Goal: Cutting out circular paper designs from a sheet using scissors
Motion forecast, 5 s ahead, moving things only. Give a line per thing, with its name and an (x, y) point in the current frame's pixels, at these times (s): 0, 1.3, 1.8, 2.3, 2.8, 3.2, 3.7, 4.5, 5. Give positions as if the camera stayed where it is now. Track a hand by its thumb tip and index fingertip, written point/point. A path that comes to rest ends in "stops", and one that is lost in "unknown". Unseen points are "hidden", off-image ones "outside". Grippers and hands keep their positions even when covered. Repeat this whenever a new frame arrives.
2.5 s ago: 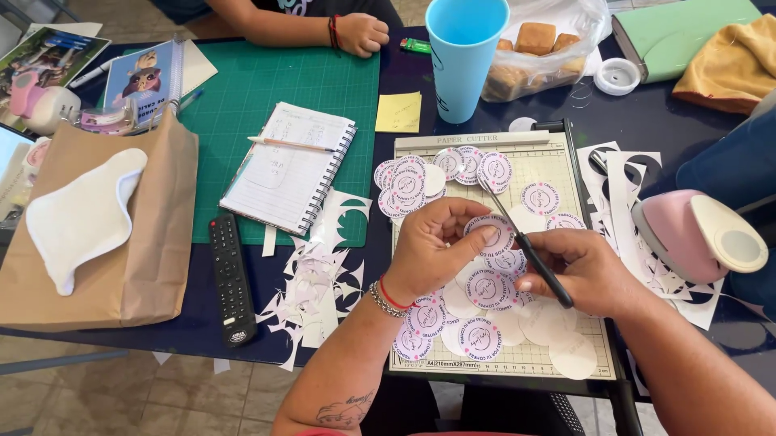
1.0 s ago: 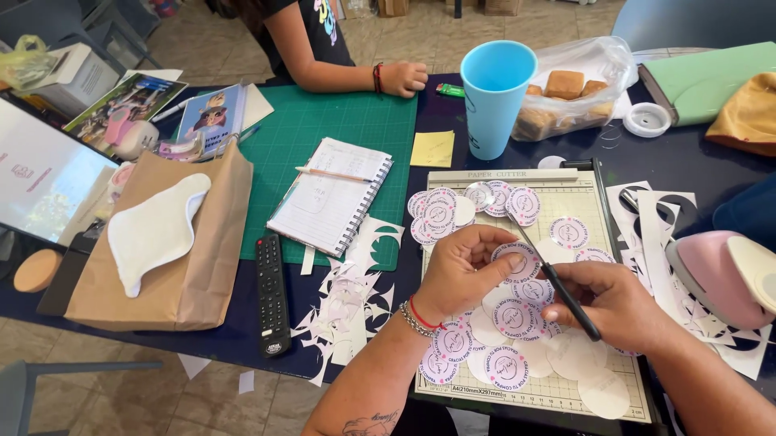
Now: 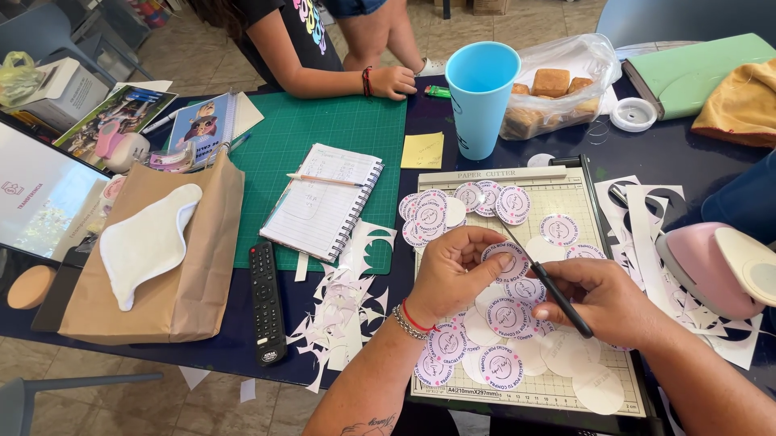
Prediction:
black-handled scissors: (536, 268) (536, 265) (538, 267) (536, 267) (537, 268) (537, 268) (588, 241) (593, 219) (557, 257)
round printed paper label: (506, 260) (505, 259) (504, 258) (502, 259) (501, 259) (499, 260) (422, 216) (434, 234) (434, 234)
round printed paper label: hidden hidden hidden hidden hidden hidden (507, 319) (507, 322) (520, 291)
left hand: (508, 261)/(504, 240) (509, 263)/(505, 239) (508, 261)/(499, 240) (507, 262)/(499, 241) (507, 262)/(500, 241) (505, 262)/(499, 241) (419, 209)/(416, 190) (516, 343)/(508, 302) (529, 296)/(537, 267)
right hand: (536, 314)/(528, 276) (535, 313)/(528, 274) (536, 312)/(528, 277) (535, 313)/(527, 279) (536, 314)/(528, 280) (536, 315)/(529, 282) (563, 270)/(564, 237) (567, 250)/(572, 225) (539, 304)/(536, 259)

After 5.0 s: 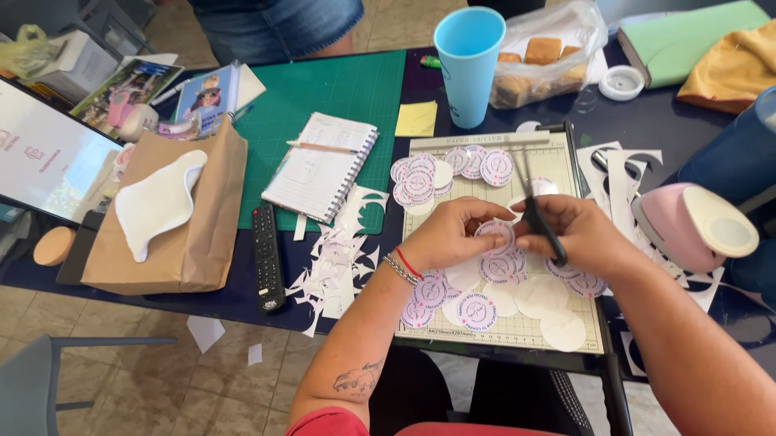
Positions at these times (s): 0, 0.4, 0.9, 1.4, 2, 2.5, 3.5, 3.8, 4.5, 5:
black-handled scissors: (532, 208) (547, 194) (603, 158) (625, 148) (582, 184) (596, 172) (544, 222) (550, 216) (521, 240) (518, 234)
round printed paper label: (495, 237) (522, 215) (550, 188) (527, 194) (528, 201) (521, 210) (524, 235) (493, 222) (501, 234) (484, 234)
left hand: (502, 241)/(512, 216) (524, 197)/(523, 197) (540, 208)/(519, 163) (515, 199)/(515, 179) (520, 203)/(514, 188) (520, 220)/(512, 196) (524, 244)/(519, 242) (486, 217)/(487, 217) (495, 229)/(491, 225) (477, 232)/(473, 230)
right hand: (514, 251)/(514, 212) (525, 235)/(530, 199) (558, 198)/(574, 167) (579, 178)/(597, 153) (535, 224)/(548, 189) (554, 207)/(557, 177) (563, 262)/(529, 248) (590, 252)/(521, 232) (539, 278)/(504, 252) (527, 287)/(507, 246)

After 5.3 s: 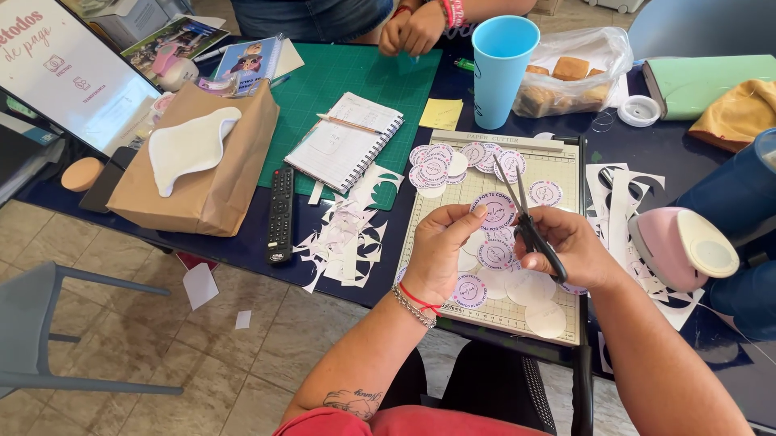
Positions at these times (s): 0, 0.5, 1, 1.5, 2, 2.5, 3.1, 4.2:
black-handled scissors: (525, 222) (523, 221) (524, 219) (524, 218) (523, 219) (521, 222) (549, 210) (518, 225)
left hand: (491, 207)/(487, 208) (484, 210)/(480, 212) (493, 212)/(488, 213) (497, 209)/(490, 212) (495, 211)/(488, 212) (491, 211)/(485, 210) (498, 214)/(493, 215) (483, 226)/(470, 237)
right hand: (518, 270)/(514, 232) (511, 267)/(513, 228) (511, 263)/(515, 228) (511, 261)/(515, 229) (512, 260)/(516, 230) (512, 264)/(514, 234) (516, 252)/(524, 210) (513, 269)/(510, 246)

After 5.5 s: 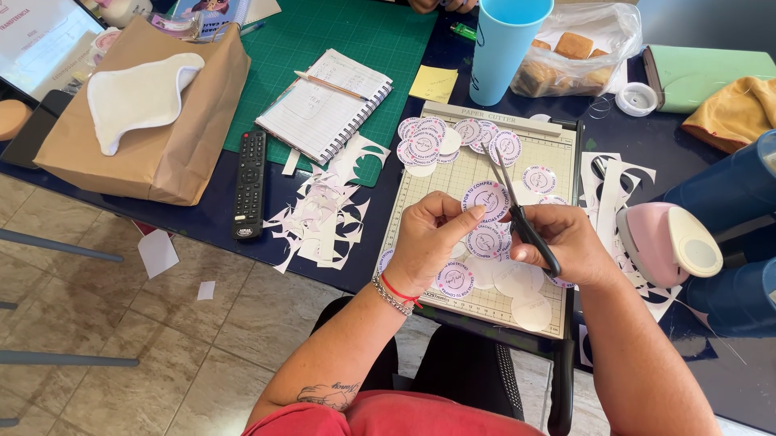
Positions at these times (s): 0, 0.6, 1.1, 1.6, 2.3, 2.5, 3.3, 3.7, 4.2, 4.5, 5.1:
black-handled scissors: (517, 213) (515, 215) (513, 215) (512, 216) (510, 220) (509, 221) (582, 185) (574, 181) (541, 224) (531, 234) (565, 216)
round printed paper label: (485, 201) (482, 202) (478, 204) (476, 205) (472, 207) (471, 209) (494, 225) (418, 150) stops
left hand: (482, 213)/(467, 225) (478, 214)/(465, 221) (475, 214)/(462, 221) (471, 215)/(459, 219) (466, 218)/(456, 223) (464, 219)/(454, 223) (485, 236)/(475, 232) (413, 158)/(407, 145) (542, 200)/(539, 169) (531, 208)/(517, 189) (353, 212)/(353, 208)
right hand: (507, 258)/(506, 227) (505, 260)/(504, 228) (505, 263)/(506, 231) (505, 263)/(505, 232) (508, 267)/(508, 235) (508, 266)/(509, 234) (529, 210)/(550, 181) (569, 209)/(537, 185) (598, 262)/(507, 252) (591, 269)/(507, 262) (619, 258)/(520, 238)

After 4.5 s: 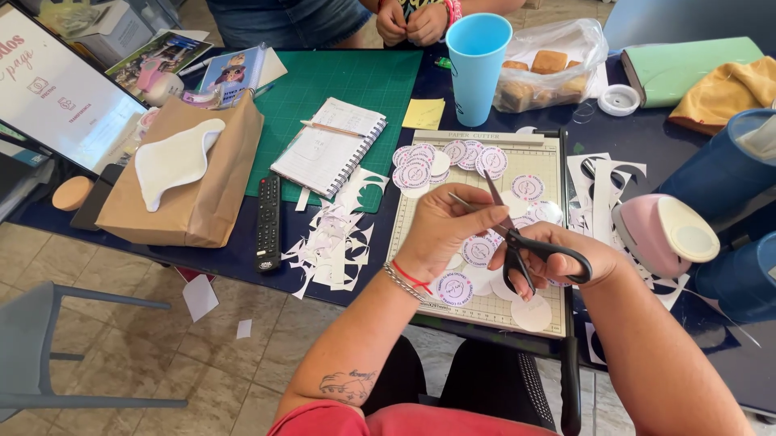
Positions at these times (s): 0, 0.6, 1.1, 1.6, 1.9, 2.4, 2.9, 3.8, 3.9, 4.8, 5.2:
black-handled scissors: (512, 236) (538, 216) (527, 223) (519, 224) (514, 226) (514, 225) (513, 231) (505, 226) (515, 216) (479, 246) (481, 247)
round printed paper label: (413, 268) (413, 268) (410, 270) (411, 259) (409, 248) (413, 236) (408, 185) hidden hidden hidden hidden
round printed paper label: (384, 278) (384, 278) (384, 278) (384, 278) (384, 278) (384, 278) (384, 278) (469, 258) (472, 252) (437, 248) (436, 247)
left hand: (506, 213)/(493, 198) (357, 236)/(358, 232) (409, 270)/(386, 248) (404, 254)/(404, 250) (397, 241)/(397, 238) (402, 229)/(405, 230) (401, 228)/(391, 222) (467, 260)/(463, 233) (482, 261)/(467, 226) (444, 245)/(436, 224) (447, 244)/(437, 227)
right hand: (566, 260)/(498, 265) (585, 247)/(505, 241) (568, 254)/(500, 246) (554, 256)/(493, 248) (550, 258)/(490, 250) (548, 257)/(489, 248) (545, 264)/(489, 253) (485, 263)/(486, 227) (488, 257)/(492, 219) (484, 298)/(472, 253) (484, 298)/(476, 261)

